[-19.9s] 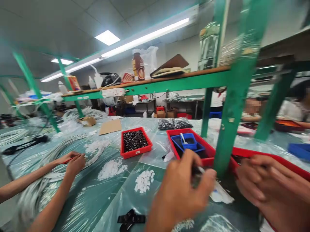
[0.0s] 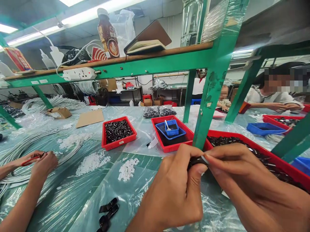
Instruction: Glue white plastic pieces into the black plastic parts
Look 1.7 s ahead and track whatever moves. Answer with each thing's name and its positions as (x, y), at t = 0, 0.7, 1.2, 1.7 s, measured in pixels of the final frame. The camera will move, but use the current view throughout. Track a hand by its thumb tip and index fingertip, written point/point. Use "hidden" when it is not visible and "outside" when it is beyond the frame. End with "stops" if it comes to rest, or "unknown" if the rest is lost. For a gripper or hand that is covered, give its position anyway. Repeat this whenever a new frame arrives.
black plastic part: (197, 162) (168, 159) (135, 159) (179, 155)
small white plastic piece: (205, 159) (179, 157) (140, 154) (186, 152)
left hand: (201, 166)/(206, 160) (185, 156)/(181, 159) (149, 144)/(146, 147) (181, 159)/(184, 156)
right hand: (214, 166)/(207, 165) (196, 168)/(185, 151) unknown

